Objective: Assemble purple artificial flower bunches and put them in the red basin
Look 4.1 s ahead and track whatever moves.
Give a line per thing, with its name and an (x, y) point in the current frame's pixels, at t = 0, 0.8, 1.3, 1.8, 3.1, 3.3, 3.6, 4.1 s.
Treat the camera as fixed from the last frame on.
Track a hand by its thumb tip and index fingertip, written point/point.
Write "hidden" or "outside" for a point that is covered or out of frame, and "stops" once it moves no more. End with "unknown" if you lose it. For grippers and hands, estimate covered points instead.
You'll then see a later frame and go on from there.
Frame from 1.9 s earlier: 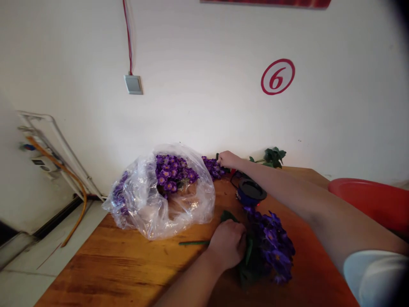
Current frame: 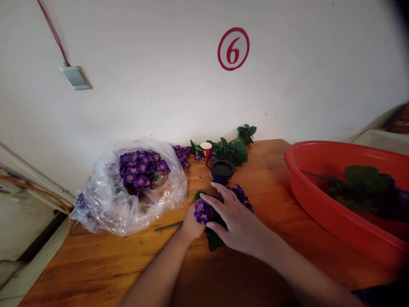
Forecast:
small purple flower cluster: (204, 211) (217, 178) (224, 162) (224, 162) (224, 192) stops
left hand: (213, 212)/(216, 204) (214, 205)/(215, 201) (213, 205)/(218, 205) (213, 205)/(218, 205) (210, 210)/(207, 210) stops
right hand: (214, 222)/(203, 198) (221, 174)/(217, 176) (226, 160)/(226, 160) (227, 158)/(227, 159) (227, 189)/(229, 189) (228, 192)/(230, 192) stops

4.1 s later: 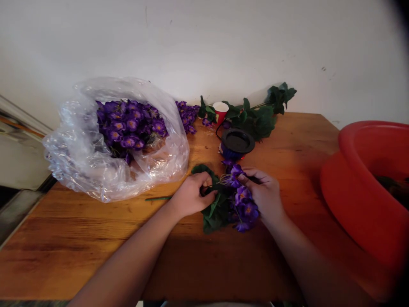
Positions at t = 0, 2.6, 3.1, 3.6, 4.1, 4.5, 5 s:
purple artificial flower bunch with leaves: (228, 206) (225, 203) (220, 202) (218, 205) (228, 204) stops
small purple flower cluster: (235, 176) hidden (226, 186) (226, 190) (238, 185) stops
left hand: (212, 192)/(208, 191) (214, 189)/(212, 191) (212, 192)/(210, 193) (211, 191)/(209, 193) (207, 189)/(206, 193) (209, 188)/(206, 194) (198, 189)/(206, 193)

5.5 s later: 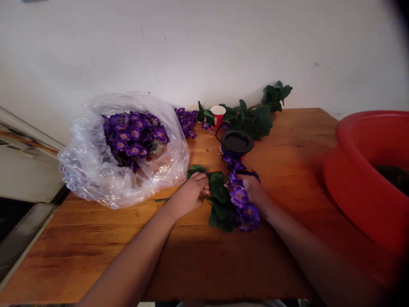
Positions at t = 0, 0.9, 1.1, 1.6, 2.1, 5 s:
purple artificial flower bunch with leaves: (230, 203) (231, 169) (212, 149) (174, 129) outside outside
left hand: (203, 191)/(207, 194) (205, 182)/(205, 187) (190, 177)/(191, 175) (186, 178)/(183, 172) (212, 186)/(219, 181) (221, 198)/(220, 205)
right hand: (227, 188)/(228, 188) (323, 166)/(313, 158) (314, 213)/(295, 210) (196, 240)/(189, 245) outside unknown

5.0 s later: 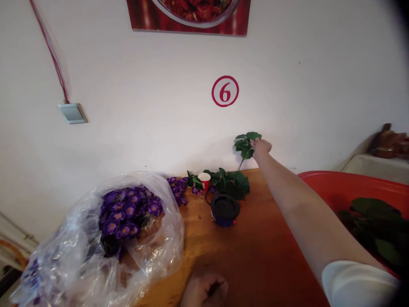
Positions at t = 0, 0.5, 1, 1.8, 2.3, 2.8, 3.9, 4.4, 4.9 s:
green leafy artificial stem: hidden (236, 117) (287, 300) (269, 279) outside outside outside stops
small purple flower cluster: hidden hidden hidden hidden hidden hidden (185, 233) (239, 235) (232, 267)
left hand: (227, 285)/(229, 299) (225, 282)/(225, 285) (205, 261)/(208, 263) outside outside outside (173, 236)/(170, 226) (217, 255)/(210, 239) (244, 273)/(248, 274)

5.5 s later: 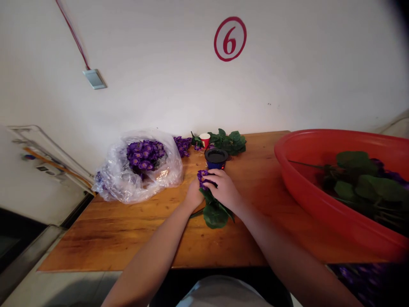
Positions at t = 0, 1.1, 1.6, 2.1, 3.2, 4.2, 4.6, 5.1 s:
green leafy artificial stem: (215, 210) (215, 210) (216, 208) (217, 208) (213, 193) stops
small purple flower cluster: (203, 178) (224, 166) (221, 170) (230, 160) (218, 152) (222, 162) (224, 177) (225, 176)
left hand: (208, 181)/(212, 177) (214, 186)/(214, 184) (211, 206)/(212, 202) (210, 204)/(216, 203) (211, 186)/(209, 189) (210, 186)/(205, 190) stops
right hand: (205, 181)/(200, 178) (227, 163)/(228, 163) (222, 163)/(222, 164) (231, 156)/(232, 154) (222, 148)/(219, 150) (222, 157)/(224, 156) (225, 172)/(226, 171) (226, 171)/(227, 171)

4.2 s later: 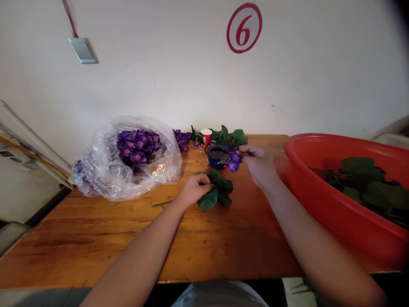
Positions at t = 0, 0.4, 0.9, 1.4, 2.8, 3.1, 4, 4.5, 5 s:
green leafy artificial stem: (214, 191) (214, 191) (214, 191) (214, 191) (214, 192) (215, 193) (215, 194) (215, 188) (212, 170)
small purple flower cluster: (232, 159) (232, 176) (233, 175) (232, 175) (234, 181) (233, 183) (228, 185) (232, 173) (209, 139)
left hand: (214, 186)/(208, 189) (213, 187)/(208, 190) (214, 186)/(208, 189) (214, 186)/(208, 189) (218, 187)/(214, 191) (218, 188)/(213, 192) (215, 190)/(211, 194) (217, 182)/(213, 185) (202, 164)/(195, 164)
right hand: (233, 152)/(235, 152) (234, 170)/(235, 170) (235, 170)/(235, 169) (234, 170)/(234, 170) (226, 188)/(224, 175) (228, 183)/(223, 184) (228, 187)/(222, 189) (228, 173)/(226, 164) (231, 176)/(221, 170)

